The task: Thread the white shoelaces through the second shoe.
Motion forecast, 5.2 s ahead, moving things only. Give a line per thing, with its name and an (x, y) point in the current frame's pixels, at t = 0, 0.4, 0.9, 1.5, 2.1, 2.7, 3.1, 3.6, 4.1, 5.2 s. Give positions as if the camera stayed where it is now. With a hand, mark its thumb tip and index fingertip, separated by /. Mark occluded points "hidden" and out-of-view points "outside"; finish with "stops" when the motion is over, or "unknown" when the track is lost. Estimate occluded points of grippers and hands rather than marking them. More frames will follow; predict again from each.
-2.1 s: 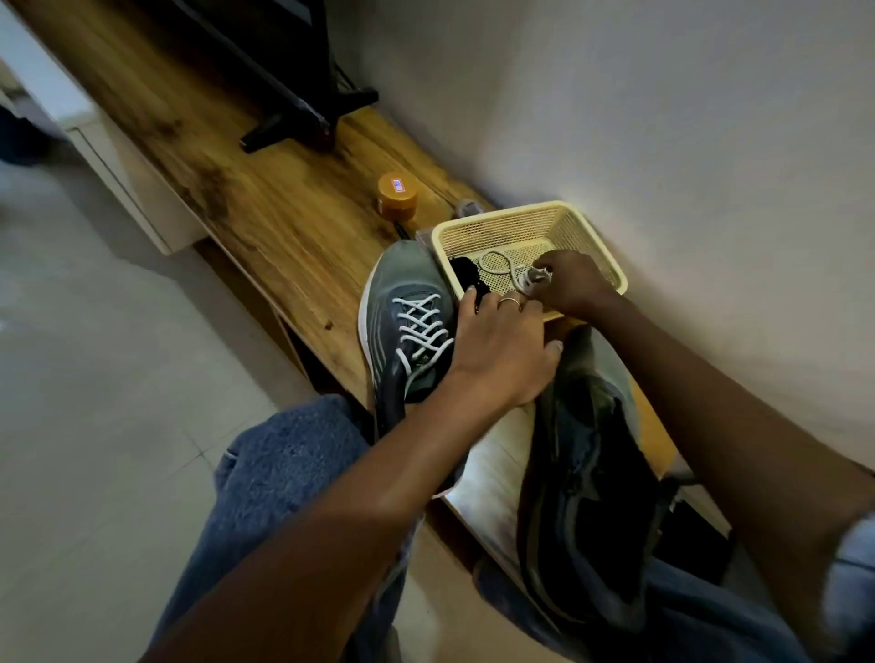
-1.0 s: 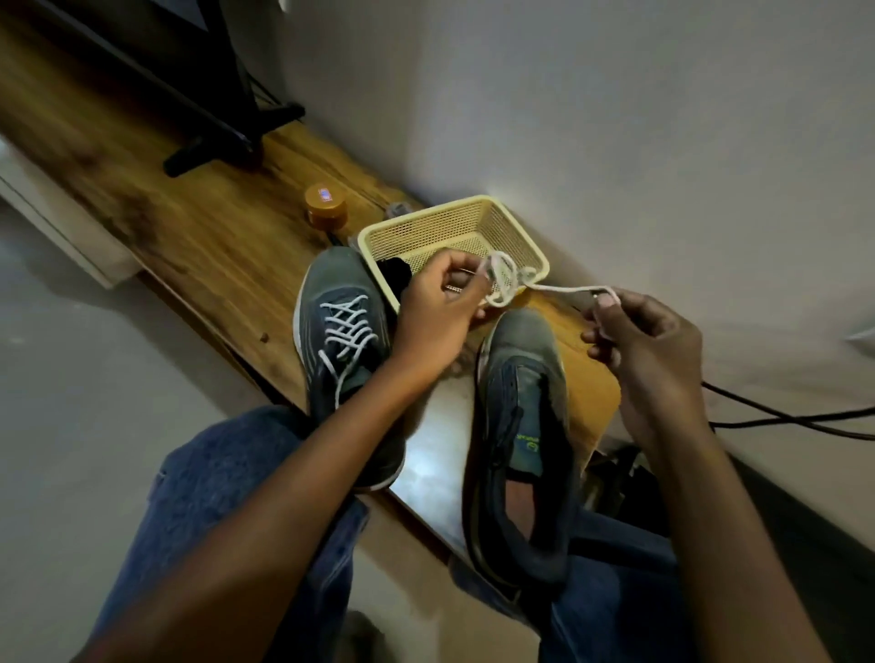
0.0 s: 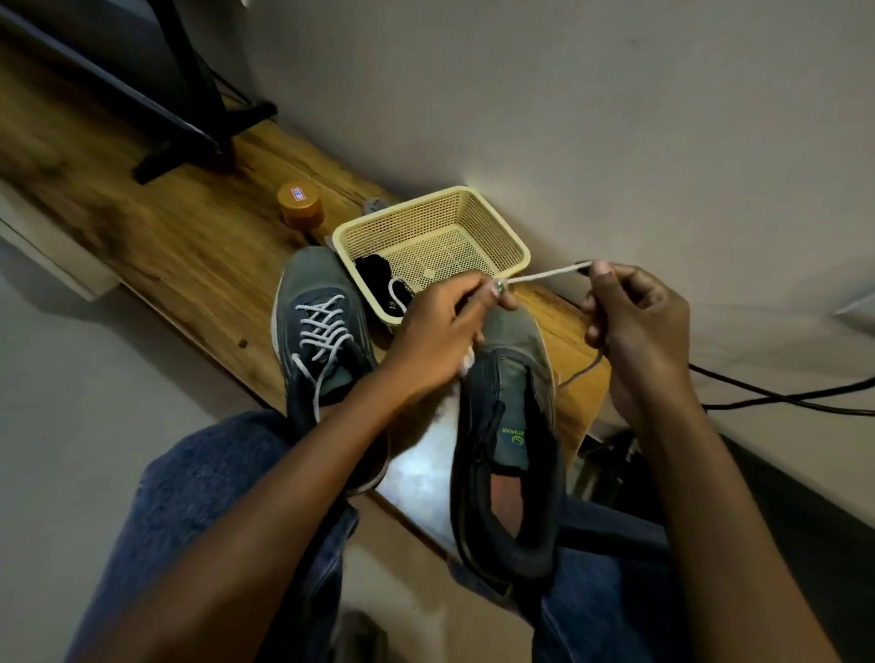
white shoelace: (503, 283) (456, 237) (462, 339) (401, 311) stops
left hand: (496, 282)/(512, 304) (417, 226)/(442, 238) (407, 248)/(391, 202) (528, 327)/(535, 306) (530, 358)/(525, 352) (534, 361)/(527, 357) (532, 369)/(523, 366) (533, 376)/(524, 372) (538, 373)/(521, 367) (525, 384)/(519, 380)
right hand: (600, 258)/(583, 266) (609, 266)/(593, 298) (567, 311)/(557, 299) (540, 335)/(544, 326) (539, 389)/(534, 382) (547, 389)/(538, 379) (550, 389)/(539, 379) (547, 394)/(538, 382) (550, 394)/(542, 386) (543, 396)/(539, 390)

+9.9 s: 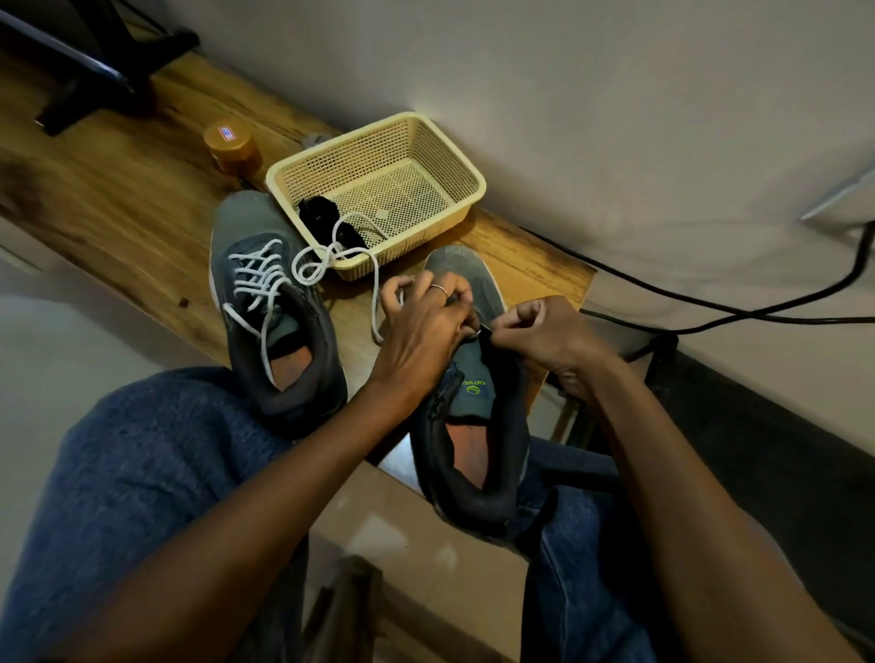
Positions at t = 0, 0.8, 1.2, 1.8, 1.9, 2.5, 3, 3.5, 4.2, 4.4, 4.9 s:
white shoelace: (347, 253) (349, 261) (387, 239) (474, 251) (478, 292) (409, 179) (443, 288) (451, 239) (443, 250) (339, 278) (333, 272)
left hand: (470, 331)/(469, 323) (463, 227)/(470, 223) (349, 130)/(356, 129) (479, 257)/(479, 193) (491, 270)/(500, 247) (279, 149)/(316, 148) (327, 164)/(298, 113) (461, 218)/(466, 213) (450, 235)/(463, 188) (506, 271)/(510, 230) (480, 259)/(476, 259)
right hand: (492, 343)/(488, 339) (432, 299)/(431, 268) (449, 278)/(441, 273) (492, 223)/(482, 240) (477, 230)/(475, 245) (541, 228)/(527, 257) (558, 207)/(530, 226) (505, 210)/(501, 258) (517, 244)/(527, 243) (484, 254)/(495, 266) (486, 280)/(496, 298)

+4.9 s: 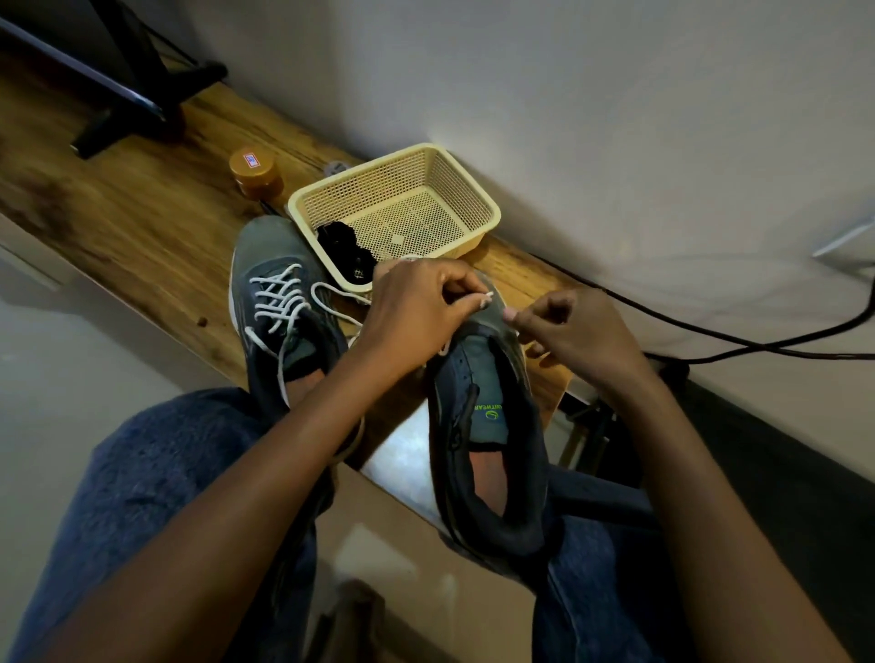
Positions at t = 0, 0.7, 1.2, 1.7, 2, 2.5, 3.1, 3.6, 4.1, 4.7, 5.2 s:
white shoelace: (353, 298) (382, 305) (382, 307) (381, 308) (382, 309) (384, 309) (385, 309) (382, 307) (383, 309) (385, 310) (372, 305)
left hand: (497, 289)/(493, 289) (498, 335)/(492, 330) (494, 340)/(487, 339) (496, 336)/(487, 335) (501, 345)/(491, 339) (504, 353)/(492, 351) (508, 347)/(496, 349) (500, 346)/(484, 336) (492, 329)/(495, 324) (512, 322)/(504, 321) (502, 307)/(501, 315)
right hand: (502, 309)/(512, 327) (516, 357)/(512, 355) (514, 355)/(510, 355) (515, 353)/(507, 356) (510, 358)/(505, 358) (507, 364)/(506, 362) (502, 365)/(504, 358) (502, 358)/(502, 355) (504, 357)/(505, 357) (507, 346)/(503, 342) (513, 319)/(510, 324)

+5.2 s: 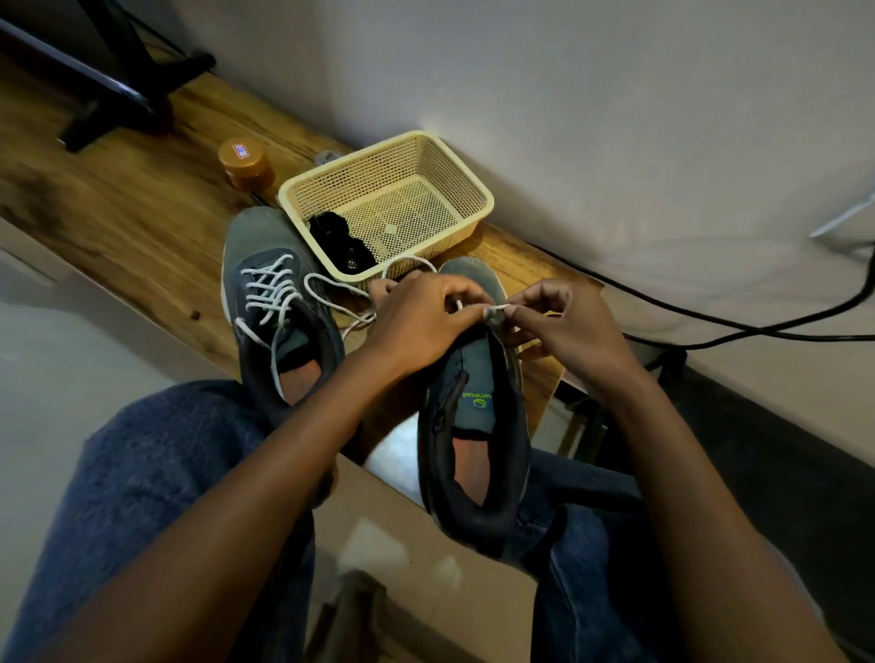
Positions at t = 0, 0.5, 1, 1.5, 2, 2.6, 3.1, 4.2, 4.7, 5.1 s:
white shoelace: (364, 294) (359, 292) (379, 302) (379, 301) (379, 300) (373, 306) stops
left hand: (494, 294)/(494, 302) (487, 317)/(478, 315) (484, 341)/(481, 339) (485, 345)/(485, 343) (483, 343)/(483, 347) (482, 338)/(482, 343) (482, 340)/(481, 340) (484, 346)/(480, 341) (491, 349)/(484, 347) (495, 346)/(487, 347)
right hand: (506, 305)/(503, 310) (477, 352)/(501, 353) (505, 370)/(516, 393) (491, 390)/(481, 392) (493, 384)/(485, 376) (500, 361)/(481, 368) (496, 345)/(491, 365) (513, 365)/(495, 352) (509, 361)/(492, 355) (505, 364)/(492, 354)

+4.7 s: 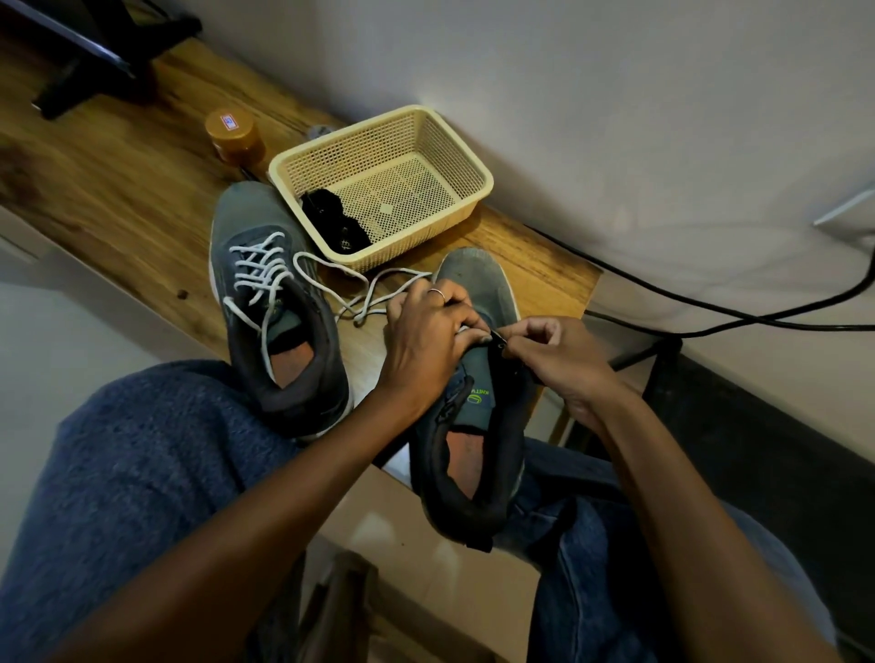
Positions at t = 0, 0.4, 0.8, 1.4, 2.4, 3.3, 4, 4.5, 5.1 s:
white shoelace: (368, 290) (366, 290) (365, 291) (364, 291) (364, 293) (364, 294) (472, 316) (464, 292) (472, 297)
left hand: (486, 334)/(479, 332) (491, 331)/(483, 332) (488, 321)/(491, 319) (476, 336)/(470, 322) (478, 331)/(473, 322) (491, 314)/(490, 294) (487, 315)/(482, 282) (468, 282)/(457, 279) (474, 271)/(461, 277)
right hand: (505, 346)/(488, 340) (500, 349)/(488, 338) (502, 342)/(491, 335) (501, 341)/(486, 335) (497, 333)/(487, 346) (504, 327)/(495, 333) (547, 281)/(542, 280) (650, 184)/(645, 184) (519, 316)/(521, 321)

